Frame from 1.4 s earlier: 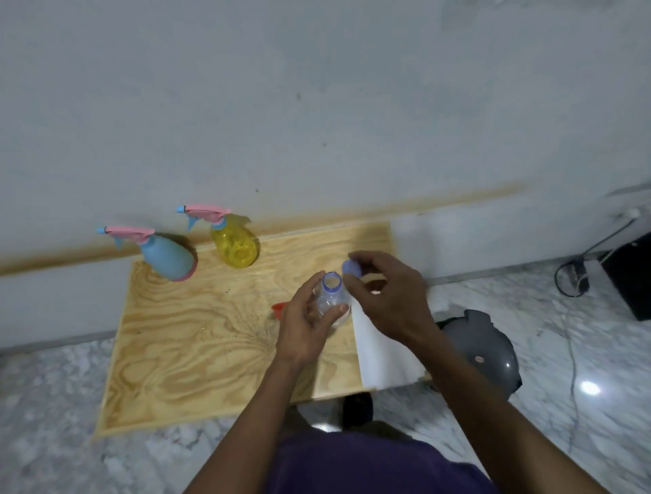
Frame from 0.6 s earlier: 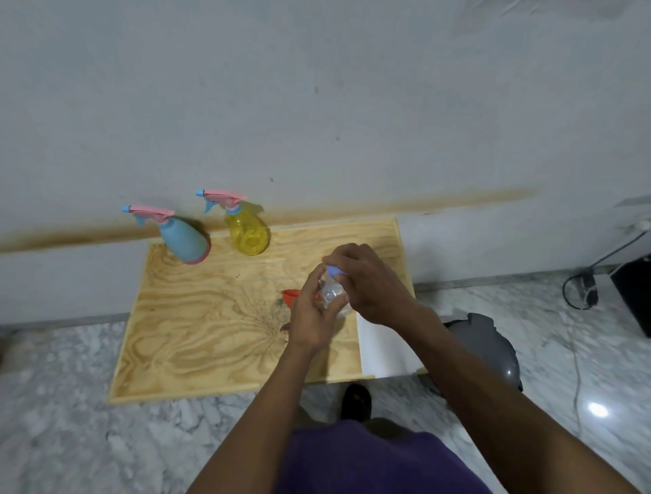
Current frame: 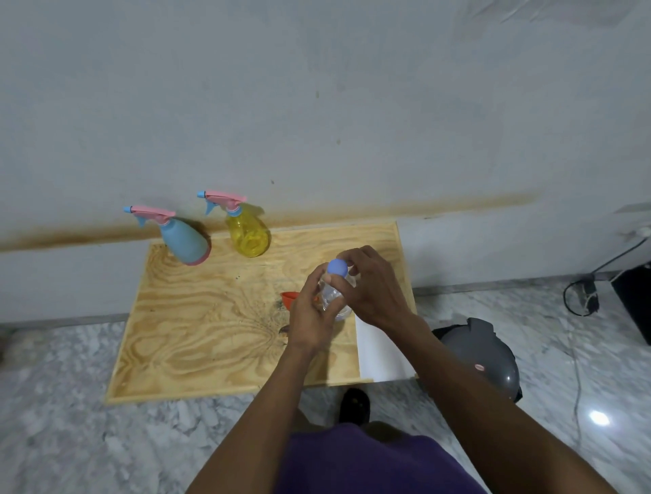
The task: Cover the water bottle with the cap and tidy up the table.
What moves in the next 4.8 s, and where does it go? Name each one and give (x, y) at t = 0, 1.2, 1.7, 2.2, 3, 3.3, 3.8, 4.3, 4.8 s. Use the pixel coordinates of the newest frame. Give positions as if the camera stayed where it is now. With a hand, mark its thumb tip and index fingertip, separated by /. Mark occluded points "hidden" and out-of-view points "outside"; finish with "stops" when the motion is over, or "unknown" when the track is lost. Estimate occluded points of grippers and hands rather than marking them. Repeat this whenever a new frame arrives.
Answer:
clear plastic water bottle: (336, 292) (336, 293) (337, 290) (338, 291) (364, 224) (359, 207) stops
blue bottle cap: (337, 268) (338, 269) (340, 267) (342, 268) (373, 189) (368, 172) stops
red plastic funnel: (289, 299) (289, 299) (289, 299) (294, 295) (313, 241) (324, 227) (327, 235) (321, 239) (321, 239)
left hand: (343, 295)/(325, 266) (343, 297)/(328, 269) (317, 309)/(277, 297) (296, 310)/(286, 305) (303, 235)/(297, 228) (318, 221)/(315, 216) (322, 225)/(317, 220) (331, 239)/(321, 231) (345, 341)/(339, 321)
right hand: (329, 277)/(336, 261) (325, 276)/(338, 261) (327, 275)/(343, 258) (331, 276)/(349, 258) (361, 196)/(377, 179) (359, 179)/(372, 165) (355, 181)/(369, 167) (372, 203)/(387, 193) (386, 326)/(395, 319)

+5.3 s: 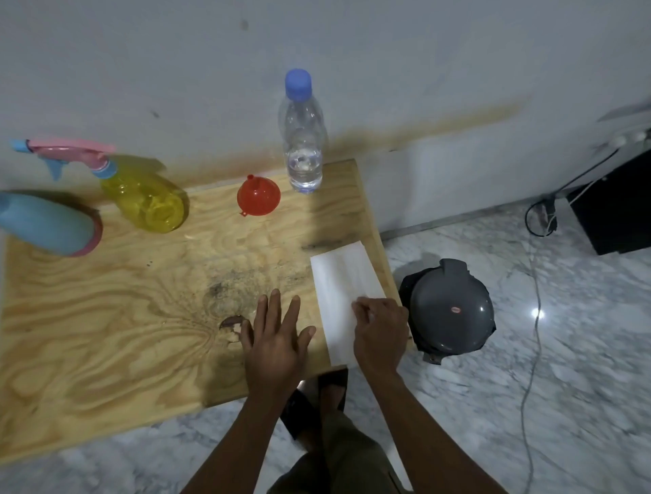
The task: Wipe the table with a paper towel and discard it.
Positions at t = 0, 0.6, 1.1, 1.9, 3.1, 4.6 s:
white paper towel: (348, 295) (348, 300) (348, 296) (243, 273) (218, 254) (167, 287)
left hand: (310, 327)/(295, 302) (308, 329)/(295, 299) (310, 329)/(296, 298) (149, 359)/(146, 344) (66, 374)/(49, 349) (43, 392)/(28, 367)
right hand: (357, 307)/(358, 304) (359, 300)/(361, 282) (358, 299)/(366, 285) (229, 268)/(237, 246) (186, 275)/(201, 248) (154, 329)/(158, 296)

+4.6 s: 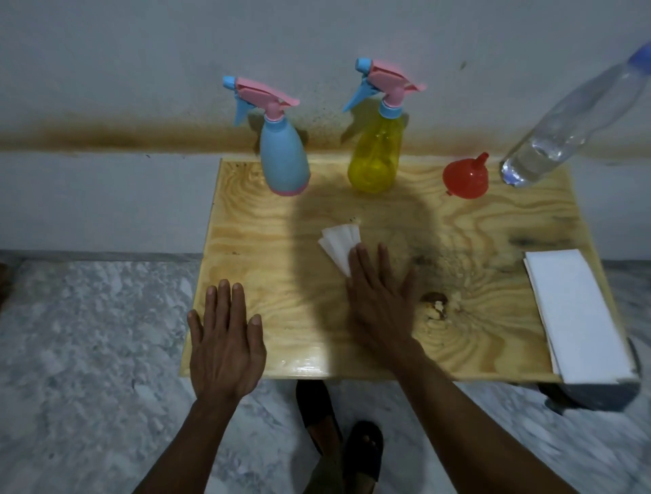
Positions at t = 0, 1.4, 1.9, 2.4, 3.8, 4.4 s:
white paper towel: (344, 250) (314, 322) (401, 347) outside outside outside
left hand: (251, 315)/(231, 289) (240, 331)/(231, 300) (287, 371)/(282, 361) outside/(539, 447) outside outside
right hand: (355, 284)/(359, 254) (331, 364)/(327, 333) (418, 392)/(415, 381) outside outside outside

